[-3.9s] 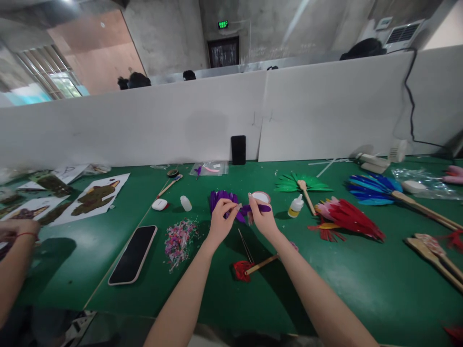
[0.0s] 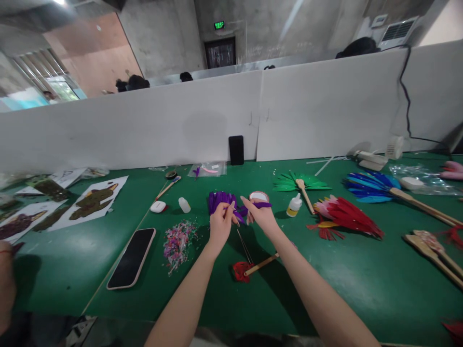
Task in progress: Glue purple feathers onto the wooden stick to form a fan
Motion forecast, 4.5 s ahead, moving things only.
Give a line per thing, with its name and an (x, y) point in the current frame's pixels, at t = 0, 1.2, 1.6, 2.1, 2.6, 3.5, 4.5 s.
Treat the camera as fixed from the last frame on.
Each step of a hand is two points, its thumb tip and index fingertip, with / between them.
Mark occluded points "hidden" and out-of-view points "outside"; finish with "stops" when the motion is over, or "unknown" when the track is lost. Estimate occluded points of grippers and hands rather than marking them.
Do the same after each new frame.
purple feather: (256, 206) (257, 207) (263, 205) (253, 209) (248, 214) (243, 212) (251, 211)
left hand: (233, 206)/(233, 211) (225, 203)/(226, 210) (221, 199)/(224, 211) (232, 202)/(235, 210) (231, 204)/(230, 215) (236, 208)/(237, 208) (227, 209)/(229, 218)
right hand: (242, 198)/(252, 213) (240, 202)/(251, 215) (248, 195)/(254, 210) (240, 201)/(244, 214) (235, 204)/(239, 219) (240, 205)/(253, 216) (234, 205)/(244, 214)

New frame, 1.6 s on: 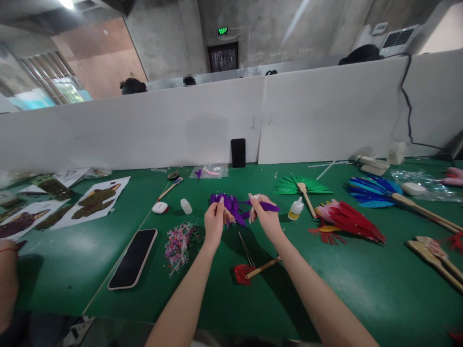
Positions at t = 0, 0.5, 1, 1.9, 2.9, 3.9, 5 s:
purple feather: (265, 207) (255, 212) (250, 216) (245, 214) (253, 213) (260, 210) (267, 218)
left hand: (224, 201)/(226, 212) (235, 204)/(237, 212) (233, 206)/(232, 217) (238, 210)/(240, 210) (229, 211)/(231, 220) (212, 223)/(213, 219) (256, 229)/(257, 237)
right hand: (250, 197)/(256, 212) (243, 203)/(246, 217) (237, 206)/(241, 221) (242, 207)/(255, 219) (236, 207)/(247, 216) (243, 210)/(247, 211) (256, 213)/(256, 215)

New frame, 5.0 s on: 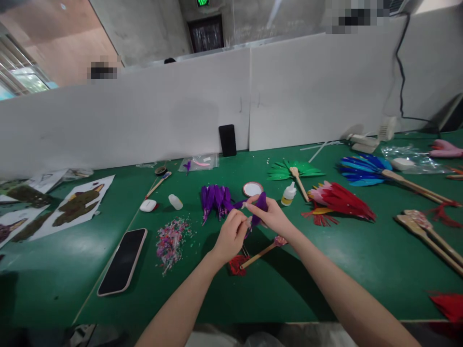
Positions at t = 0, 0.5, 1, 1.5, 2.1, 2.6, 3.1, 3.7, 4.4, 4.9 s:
purple feather: (259, 208) (265, 207) (260, 217) (258, 218) (266, 206) (261, 209) (260, 209) (267, 205) (265, 214) (265, 214)
wooden stick with pink head and red tassel: (262, 253) (262, 253) (262, 253) (262, 253) (262, 253) (262, 253) (262, 253) (262, 253) (264, 252) (274, 256)
left hand: (248, 221)/(249, 228) (252, 231)/(258, 231) (257, 245)/(252, 245) (260, 245)/(255, 248) (255, 228)/(254, 233) (249, 223)/(250, 226) (228, 210)/(230, 213) (173, 231)/(169, 228) (257, 265)/(249, 258) (279, 287)/(278, 272)
right hand: (247, 205)/(248, 206) (252, 202)/(253, 204) (245, 216)/(244, 214) (243, 218)/(243, 215) (252, 201)/(253, 204) (247, 205)/(248, 207) (245, 206)/(247, 208) (252, 211)/(259, 199) (269, 186)/(267, 195) (317, 174)/(312, 174)

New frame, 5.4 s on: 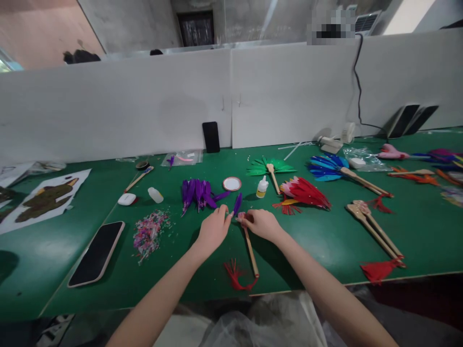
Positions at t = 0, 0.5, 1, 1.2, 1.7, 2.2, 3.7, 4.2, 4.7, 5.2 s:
purple feather: (237, 204) (222, 199) stops
wooden stick with pink head and red tassel: (250, 246) (256, 243) (249, 240) (246, 237) (243, 234) (240, 223) hidden (219, 206) (219, 206) (227, 211)
left hand: (231, 214)/(228, 214) (226, 208)/(223, 213) (252, 225)/(248, 235) (251, 222)/(249, 231) (248, 217)/(246, 227) (242, 212)/(242, 226) unknown
right hand: (239, 218)/(250, 224) (245, 213)/(250, 222) (242, 208)/(248, 220) (244, 206)/(250, 218) stops

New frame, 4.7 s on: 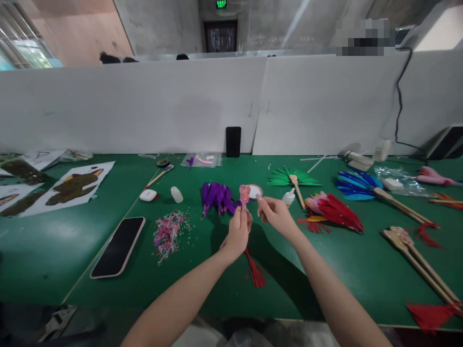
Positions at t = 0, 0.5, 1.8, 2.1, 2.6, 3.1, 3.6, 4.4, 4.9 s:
wooden stick with pink head and red tassel: (244, 214) (254, 220) (257, 220) (257, 220) (256, 221) (255, 221) (256, 221) (242, 211) (242, 214)
left hand: (246, 208)/(250, 217) (256, 216)/(256, 225) (259, 215)/(260, 229) (258, 214)/(259, 229) (258, 215)/(258, 230) (256, 214)/(256, 230) (257, 214)/(257, 230) (245, 205)/(248, 218) (247, 204)/(248, 217)
right hand: (257, 197)/(261, 211) (256, 205)/(260, 215) (263, 203)/(262, 214) (266, 201)/(263, 214) (260, 204)/(264, 217) (260, 205)/(265, 218) (262, 209)/(268, 222) (173, 223)/(183, 227) (227, 174)/(227, 171)

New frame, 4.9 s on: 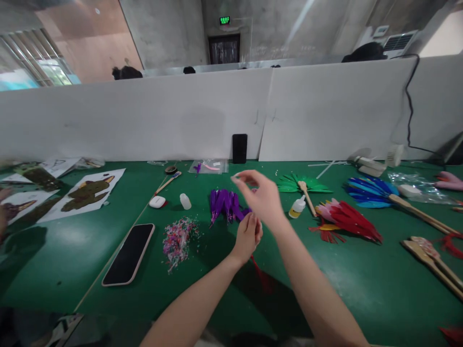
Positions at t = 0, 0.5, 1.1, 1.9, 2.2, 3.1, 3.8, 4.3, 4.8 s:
wooden stick with pink head and red tassel: (252, 222) (249, 213) (247, 211) (246, 213) (246, 213) (244, 214) (243, 214) (241, 211) (240, 211)
left hand: (257, 212)/(258, 225) (252, 208)/(255, 221) (248, 208)/(252, 220) (247, 209)/(252, 222) (247, 208)/(252, 221) (246, 209)/(252, 219) (244, 209)/(251, 218) (242, 206)/(247, 219) (240, 206)/(246, 222)
right hand: (237, 181)/(237, 179) (250, 189)/(247, 188) (246, 182)/(245, 187) (243, 179)/(248, 189) (243, 179)/(247, 189) (239, 199)/(250, 199) (232, 184)/(245, 197) (234, 194)/(233, 188) (232, 187)/(233, 189)

